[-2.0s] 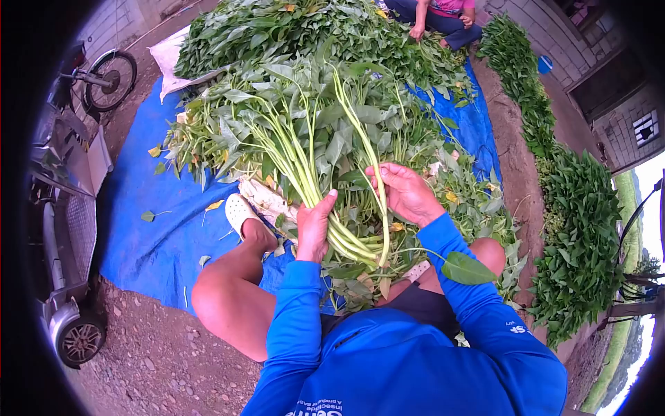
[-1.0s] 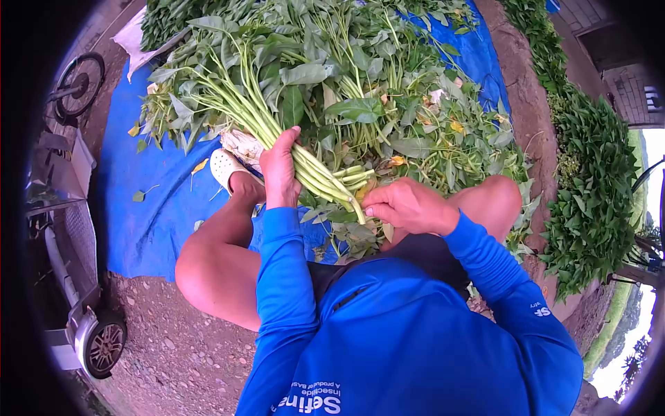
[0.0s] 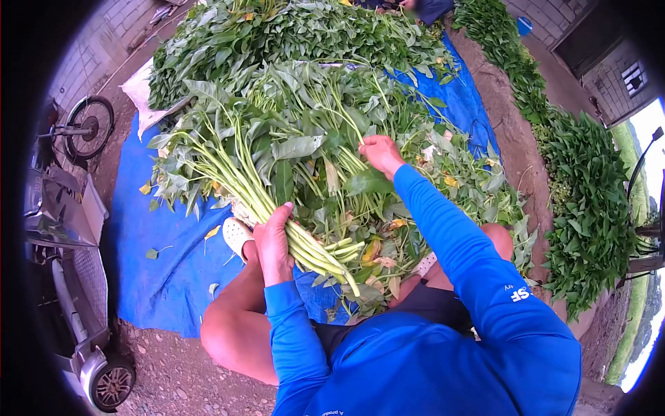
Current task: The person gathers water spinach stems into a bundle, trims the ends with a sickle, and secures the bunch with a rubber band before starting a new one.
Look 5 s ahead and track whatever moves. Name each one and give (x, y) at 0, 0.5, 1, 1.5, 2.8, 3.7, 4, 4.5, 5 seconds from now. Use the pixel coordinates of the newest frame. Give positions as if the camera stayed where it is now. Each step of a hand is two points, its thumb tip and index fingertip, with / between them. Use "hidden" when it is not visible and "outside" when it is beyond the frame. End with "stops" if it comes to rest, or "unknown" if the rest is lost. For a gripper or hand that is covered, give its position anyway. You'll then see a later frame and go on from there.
bundle of water spinach: (253, 198) (266, 191) (281, 200) (288, 208) (282, 206) (273, 202) (253, 198) (257, 197) (260, 199)
water spinach stem: (347, 116) (371, 72) (292, 190) hidden hidden hidden hidden hidden hidden
water spinach stem: hidden hidden hidden hidden hidden hidden hidden (350, 158) (369, 106)
left hand: (285, 204)/(288, 213) (302, 209)/(296, 209) (301, 202)/(307, 207) (317, 216)/(317, 216) (311, 213)/(307, 212) (304, 210)/(296, 205) (286, 213)/(280, 204) (287, 209)/(281, 206) (290, 212)/(290, 215)
right hand: (358, 148)/(360, 144) (390, 130)/(394, 114) (330, 232)/(324, 217) (327, 223)/(325, 217) (338, 186)/(339, 181) (357, 295)/(361, 296) (360, 239)/(367, 242) (363, 175)/(364, 167) (412, 137)/(408, 142)

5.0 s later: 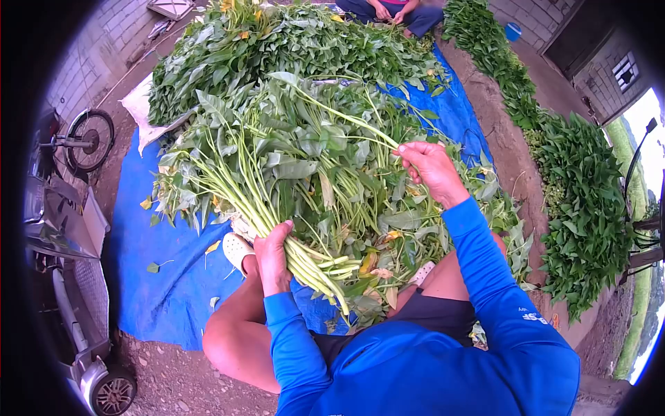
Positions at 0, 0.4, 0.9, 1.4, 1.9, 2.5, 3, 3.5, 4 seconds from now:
bundle of water spinach: (258, 213) (267, 209) (285, 219) (259, 219) (260, 211) (265, 216) (272, 213) (256, 219) (249, 218)
water spinach stem: (359, 123) (351, 122) (299, 213) hidden hidden hidden hidden hidden hidden
water spinach stem: hidden hidden hidden hidden (348, 162) (379, 135) (298, 220) hidden hidden
left hand: (287, 226)/(287, 229) (300, 223)/(300, 225) (307, 227)/(312, 229) (289, 232)/(287, 234) (291, 224)/(287, 225) (297, 228)/(293, 231) (296, 220)/(298, 224) (283, 226)/(275, 220) (277, 232)/(268, 224)
right hand: (399, 150)/(396, 156) (391, 172)/(391, 166) (334, 247)/(335, 252) (350, 207)/(349, 205) (367, 177)/(370, 172) (422, 182)/(410, 171) (336, 260)/(331, 246) (370, 278)/(366, 267) (345, 197)/(347, 194)

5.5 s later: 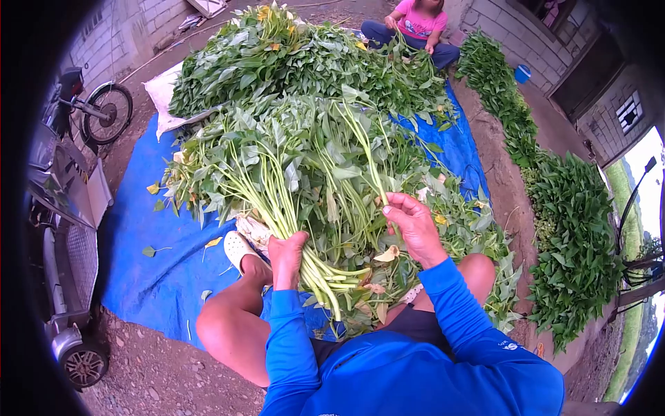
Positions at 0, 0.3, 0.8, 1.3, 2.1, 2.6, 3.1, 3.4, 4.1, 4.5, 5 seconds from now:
bundle of water spinach: (279, 213) (285, 210) (292, 223) (237, 220) (238, 213) (233, 218) (246, 211) (278, 212) (291, 221) (299, 221) (259, 211)
water spinach stem: (369, 156) (352, 142) (304, 216) hidden hidden hidden hidden hidden hidden hidden hidden
water spinach stem: hidden hidden hidden (292, 149) (276, 141) (284, 109) (337, 88) (354, 118) (304, 214) hidden hidden
left hand: (303, 235)/(294, 230) (313, 230)/(305, 223) (314, 231)/(307, 227) (265, 224)/(261, 222) (269, 223)/(263, 222) (266, 223)/(259, 224) (278, 228)/(274, 227) (304, 222)/(306, 228) (313, 230)/(299, 229) (318, 250)/(312, 235) (291, 229)/(287, 223)
right hand: (386, 208)/(382, 197) (363, 203)/(363, 190) (327, 253)/(325, 251) (317, 154)/(316, 154) (291, 154)/(294, 152) (299, 119)/(306, 121) (372, 136)/(371, 129) (385, 160)/(385, 146) (327, 255)/(329, 249) (312, 181)/(316, 186) (341, 231)/(335, 233)

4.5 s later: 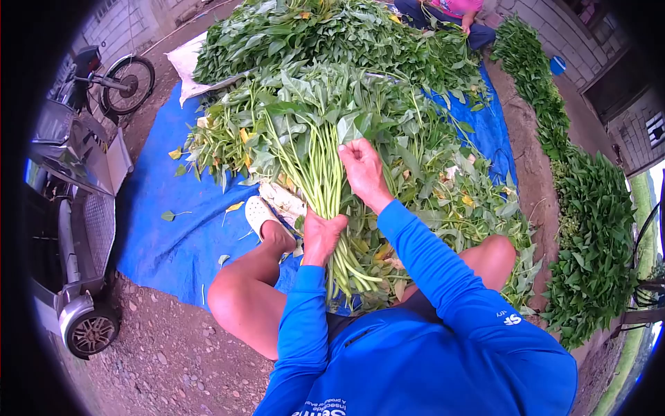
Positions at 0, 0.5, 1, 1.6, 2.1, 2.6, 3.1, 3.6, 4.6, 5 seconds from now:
bundle of water spinach: (324, 187) (284, 174) (283, 177) (282, 176) (264, 174) (257, 177) (255, 181) (253, 183) (313, 189) (283, 180)
water spinach stem: hidden hidden hidden hidden hidden (328, 112) (338, 163) (341, 141) (327, 187) hidden
left hand: (342, 219)/(337, 203) (316, 195)/(312, 188) (309, 188)/(307, 188) (309, 190)/(305, 187) (294, 185)/(287, 182) (288, 188)/(282, 185) (288, 193)/(280, 189) (284, 193)/(279, 192) (342, 200)/(332, 191) (314, 193)/(305, 190)
right hand: (341, 147)/(345, 153) (369, 200)/(363, 201) (384, 279)/(384, 272) (381, 250)/(383, 246) (378, 155)/(378, 156) (350, 127)/(351, 129) (375, 164)/(371, 163) (381, 160)/(377, 159) (361, 220)/(359, 216) (384, 177)/(388, 172)

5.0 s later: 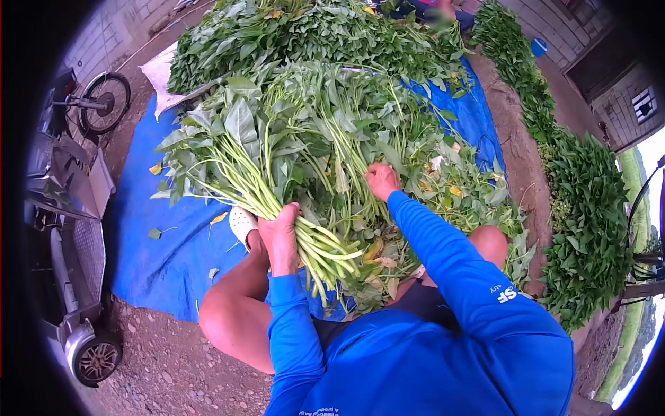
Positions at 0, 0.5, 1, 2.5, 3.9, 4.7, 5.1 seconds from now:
bundle of water spinach: (260, 192) (274, 187) (275, 188) (258, 201) (294, 202) (269, 192) (271, 192)
water spinach stem: (355, 151) (384, 110) (420, 118) hidden hidden hidden hidden
water spinach stem: hidden hidden hidden (356, 156) (308, 192) hidden hidden
water spinach stem: hidden hidden hidden hidden hidden (348, 147) (385, 108)
left hand: (293, 203)/(283, 200) (305, 200)/(303, 200) (309, 207)/(309, 206) (289, 207)/(282, 202) (316, 210)/(313, 205) (298, 207)/(287, 196) (303, 209)/(289, 196)
right hand: (366, 175)/(370, 170) (410, 130)/(405, 132) (429, 136)/(423, 146) (367, 180)/(369, 176) (331, 225)/(328, 218) (359, 167)/(362, 162) (400, 125)/(392, 122)

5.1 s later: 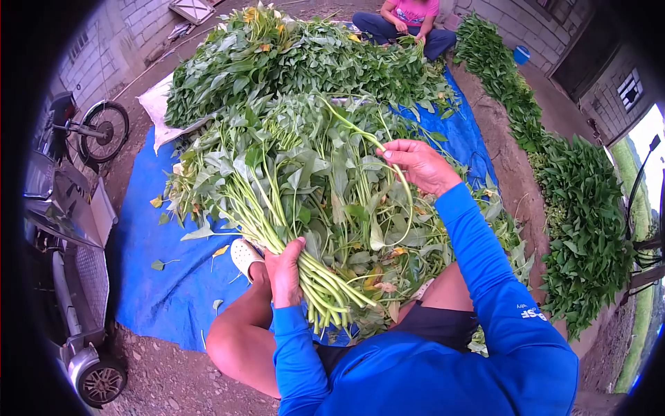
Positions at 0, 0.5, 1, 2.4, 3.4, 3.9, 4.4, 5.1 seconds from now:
bundle of water spinach: (270, 227) (280, 230) (289, 240) (237, 235) (259, 227) (272, 224) (288, 231) (270, 193)
water spinach stem: (372, 140) (312, 194) (300, 238) hidden hidden hidden hidden hidden
water spinach stem: hidden hidden hidden (340, 194) (360, 168) (341, 138) (302, 228) hidden
left hand: (301, 242)/(287, 230) (307, 240)/(311, 240) (313, 249)/(311, 246) (262, 239)/(259, 232) (288, 237)/(281, 227) (300, 231)/(292, 223) (314, 239)/(306, 232) (299, 210)/(270, 202)
right hand: (387, 156)/(379, 154) (346, 245)/(341, 225) (324, 278)/(315, 260) (355, 238)/(353, 238) (380, 197)/(374, 193) (380, 216)/(377, 200) (349, 263)/(342, 267) (400, 302)/(394, 288)

